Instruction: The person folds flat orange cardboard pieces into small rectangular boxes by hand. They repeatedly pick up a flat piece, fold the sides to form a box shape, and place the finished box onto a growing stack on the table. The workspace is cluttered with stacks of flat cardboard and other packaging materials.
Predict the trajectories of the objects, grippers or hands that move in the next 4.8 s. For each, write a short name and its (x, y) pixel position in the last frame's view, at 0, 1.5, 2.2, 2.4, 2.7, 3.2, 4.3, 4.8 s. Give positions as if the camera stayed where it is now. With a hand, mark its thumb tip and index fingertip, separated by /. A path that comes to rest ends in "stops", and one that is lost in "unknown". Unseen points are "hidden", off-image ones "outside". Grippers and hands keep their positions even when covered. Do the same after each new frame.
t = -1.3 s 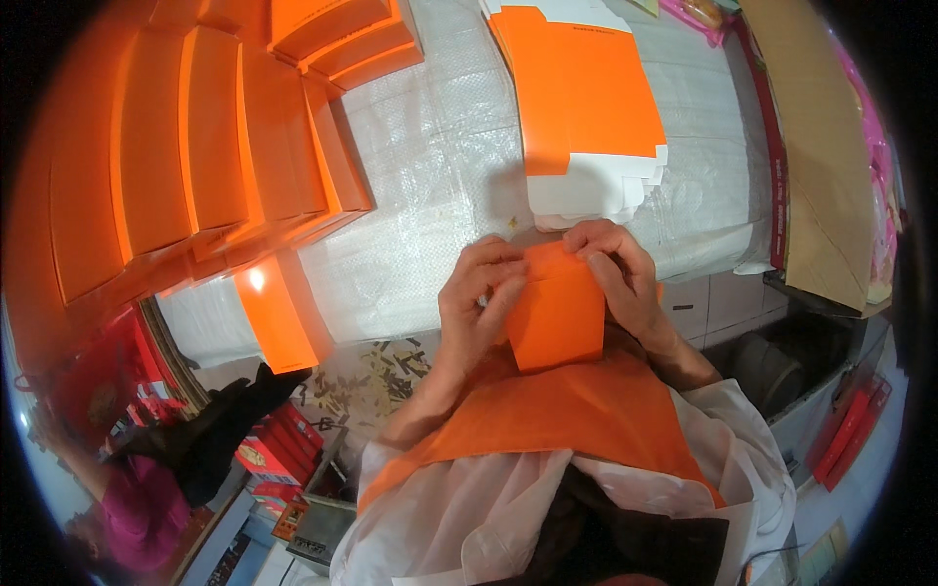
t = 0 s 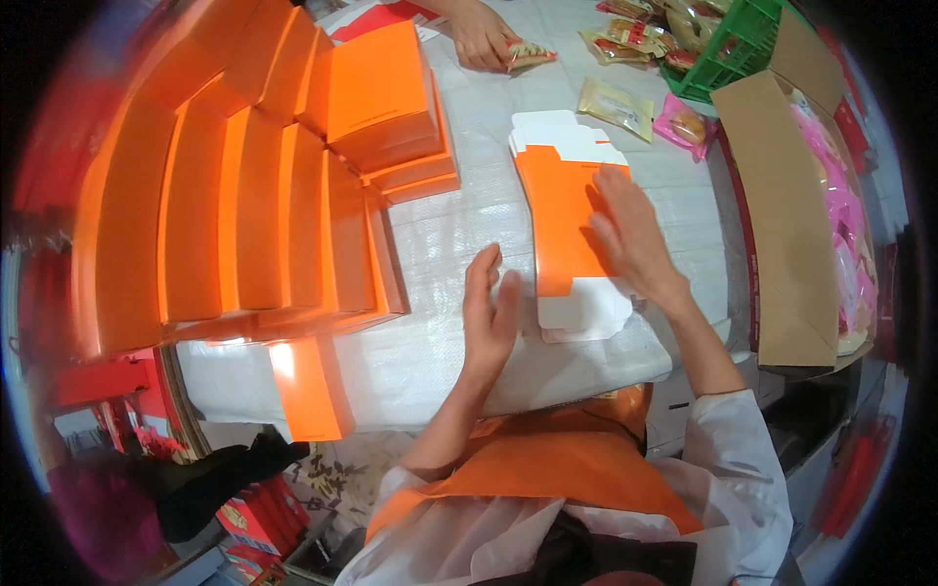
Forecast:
orange cardboard box: (575, 220) (568, 290) (558, 382) (560, 392) (564, 392) (564, 392) (507, 290) (514, 276)
pink wrapped pastry: (684, 126) (684, 126) (684, 126) (684, 126) (684, 126) (684, 126) (679, 123) (641, 201)
left hand: (510, 274)/(498, 251) (549, 307)/(548, 290) (536, 384)/(511, 336) (530, 389)/(530, 358) (546, 378)/(526, 364) (539, 358)/(542, 347) (431, 309)/(432, 295) (452, 303)/(434, 281)
right hand: (593, 220)/(598, 177) (553, 373)/(540, 353) (586, 349)/(578, 338) (590, 362)/(587, 359) (588, 363)/(595, 341) (589, 349)/(586, 342) (678, 145)/(673, 113) (672, 191)/(652, 174)

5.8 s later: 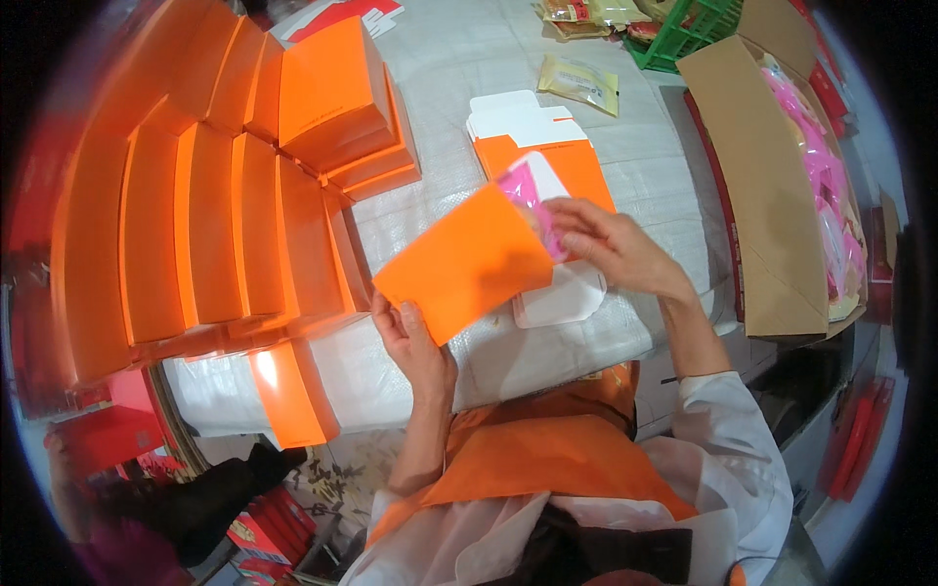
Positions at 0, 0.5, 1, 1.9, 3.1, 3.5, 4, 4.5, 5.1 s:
orange cardboard box: (465, 264) (539, 307) (541, 387) (534, 392) (350, 42) (310, 61) stops
orange cardboard box: (564, 168) (564, 168) (564, 168) (564, 168) (564, 168) (541, 203) (547, 198) (533, 240) (510, 281)
left hand: (406, 303)/(387, 282) (501, 363)/(462, 322) (507, 368)/(506, 337) (500, 360)/(496, 347) (432, 310)/(436, 288) (485, 259)/(465, 233) (526, 215)/(502, 192) (450, 270)/(479, 244) (484, 295)/(483, 286)
right hand: (568, 236)/(549, 208) (576, 268)/(570, 236) (552, 364)/(543, 345) (553, 343)/(550, 333) (427, 29)/(431, 20) (572, 204)/(575, 157) (543, 242)/(538, 199) (602, 292)/(575, 274) (545, 387)/(518, 375)

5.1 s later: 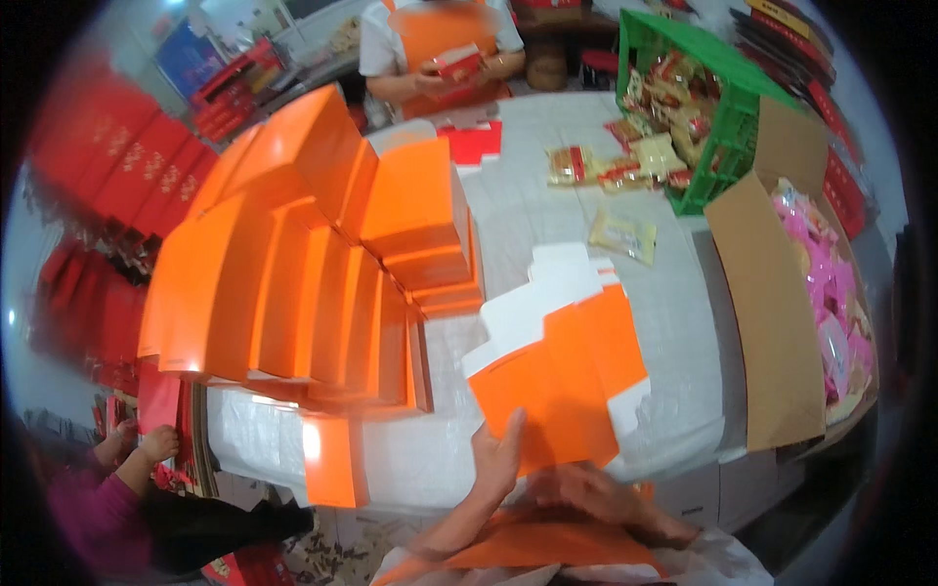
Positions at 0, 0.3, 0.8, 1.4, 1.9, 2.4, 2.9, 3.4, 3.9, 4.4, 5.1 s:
orange cardboard box: (542, 403) (555, 453) (555, 490) (551, 488) (557, 484) (559, 481) (516, 406) (529, 380) (533, 384) (515, 377) (544, 485)
pale yellow wrapped pastry: (621, 236) (621, 236) (621, 236) (621, 236) (621, 236) (621, 236) (617, 249) (653, 302) (612, 331) hidden hidden
left hand: (520, 412)/(521, 406) (543, 466)/(515, 431) (530, 470)/(528, 445) (543, 464)/(535, 449) (537, 463)/(543, 451) (540, 489)/(545, 449) (448, 418)/(446, 403) (474, 405)/(459, 386) (478, 411)/(466, 390) (467, 412)/(454, 389) (535, 474)/(540, 452)
right hand: (558, 489)/(538, 480) (609, 426)/(614, 397) (580, 450)/(577, 454) (568, 457)/(573, 444) (576, 452)/(570, 446) (575, 456)/(568, 447) (611, 249)/(604, 210) (669, 287)/(653, 265) (632, 322)/(632, 294) (624, 372)/(616, 347) (574, 469)/(570, 459)

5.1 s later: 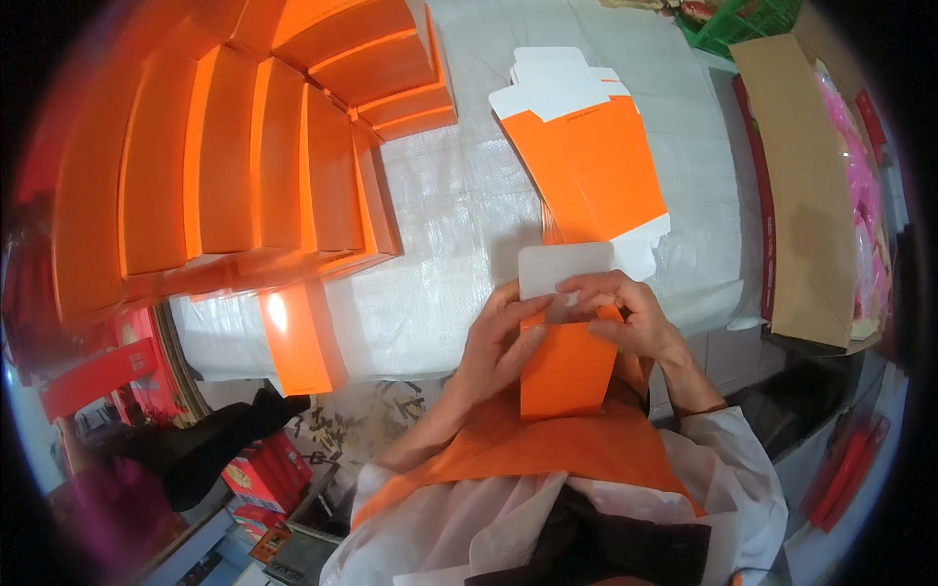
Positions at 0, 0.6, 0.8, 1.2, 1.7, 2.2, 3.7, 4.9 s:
orange cardboard box: (566, 359) (564, 351) (561, 350) (562, 350) (549, 317) outside stops
orange cardboard box: (586, 166) (586, 166) (586, 166) (586, 166) (586, 166) (586, 166) (555, 255) (572, 353)
left hand: (539, 327)/(542, 299) (545, 335)/(529, 310) (535, 320)/(531, 304) (532, 333)/(533, 319) (485, 274)/(488, 248) (476, 255)/(479, 232) (510, 230)/(505, 205) (530, 317)/(530, 295)
right hand: (587, 324)/(581, 310) (588, 320)/(594, 290) (589, 309)/(585, 295) (591, 312)/(583, 309) (592, 349)/(601, 281) outside (559, 306)/(555, 264) (594, 301)/(597, 305)

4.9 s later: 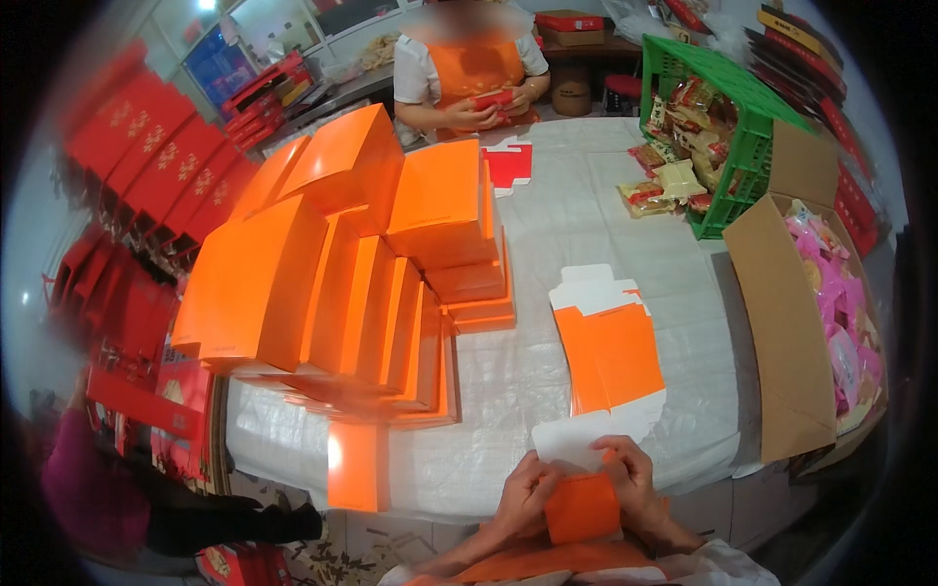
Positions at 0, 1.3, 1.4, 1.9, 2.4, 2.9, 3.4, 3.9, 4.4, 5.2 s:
orange cardboard box: (582, 501) (585, 501) (588, 506) (589, 477) (549, 389) (579, 412) (581, 411) (591, 430) (571, 506) (566, 505)
pink wrapped pastry: hidden hidden hidden hidden (843, 380) (665, 349) (648, 353) hidden hidden hidden
left hand: (552, 478)/(554, 463) (549, 478)/(560, 467) (554, 484)/(560, 473) (557, 466)/(552, 409) (495, 395)/(477, 372) (530, 422)/(508, 395) (532, 420)/(517, 396) (550, 453)/(533, 433) (562, 480)/(565, 470) (562, 476)/(559, 459)
right hand: (603, 463)/(605, 466) (596, 460)/(590, 456) (598, 467)/(592, 463) (722, 437)/(722, 409) (851, 338)/(859, 307) (682, 336)/(689, 314) (665, 350)/(669, 347) (640, 403)/(636, 381) (593, 469)/(594, 466) (590, 465)/(588, 453)

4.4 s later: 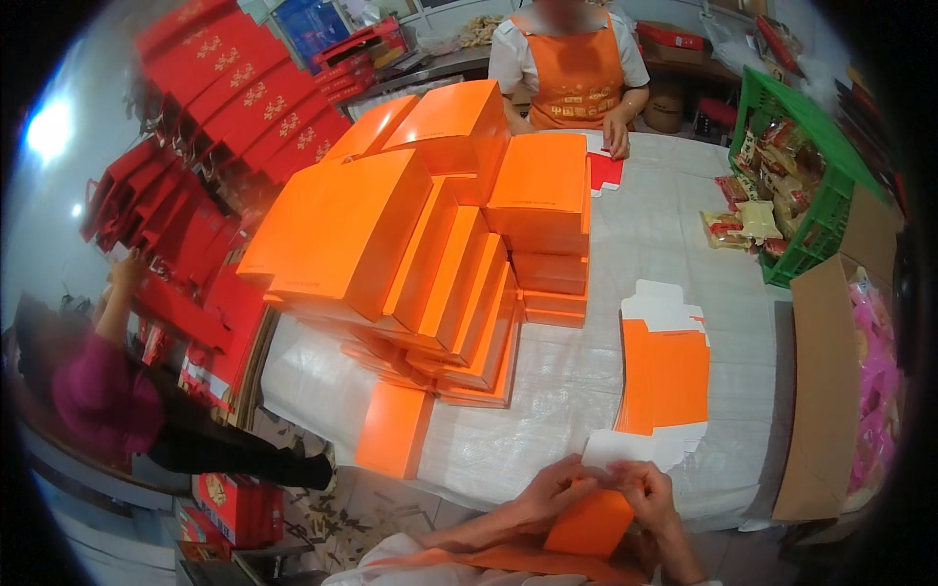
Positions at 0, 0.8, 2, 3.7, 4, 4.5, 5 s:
orange cardboard box: (592, 516) (589, 513) (665, 309) (538, 143) stops
orange cardboard box: (665, 377) (665, 377) (665, 377) (688, 429) (656, 419) (614, 488) (605, 514)
left hand: (589, 488)/(594, 479) (592, 483)/(594, 467) (534, 421)/(544, 406) (636, 428)/(638, 415) (628, 431)/(619, 415) (603, 493)/(586, 433) (601, 489)/(595, 473)
right hand: (622, 484)/(623, 482) (621, 479)/(623, 467) (711, 333)/(706, 302) (680, 471)/(669, 447) (627, 480)/(624, 463) (657, 451)/(650, 434) (658, 463)/(653, 458)

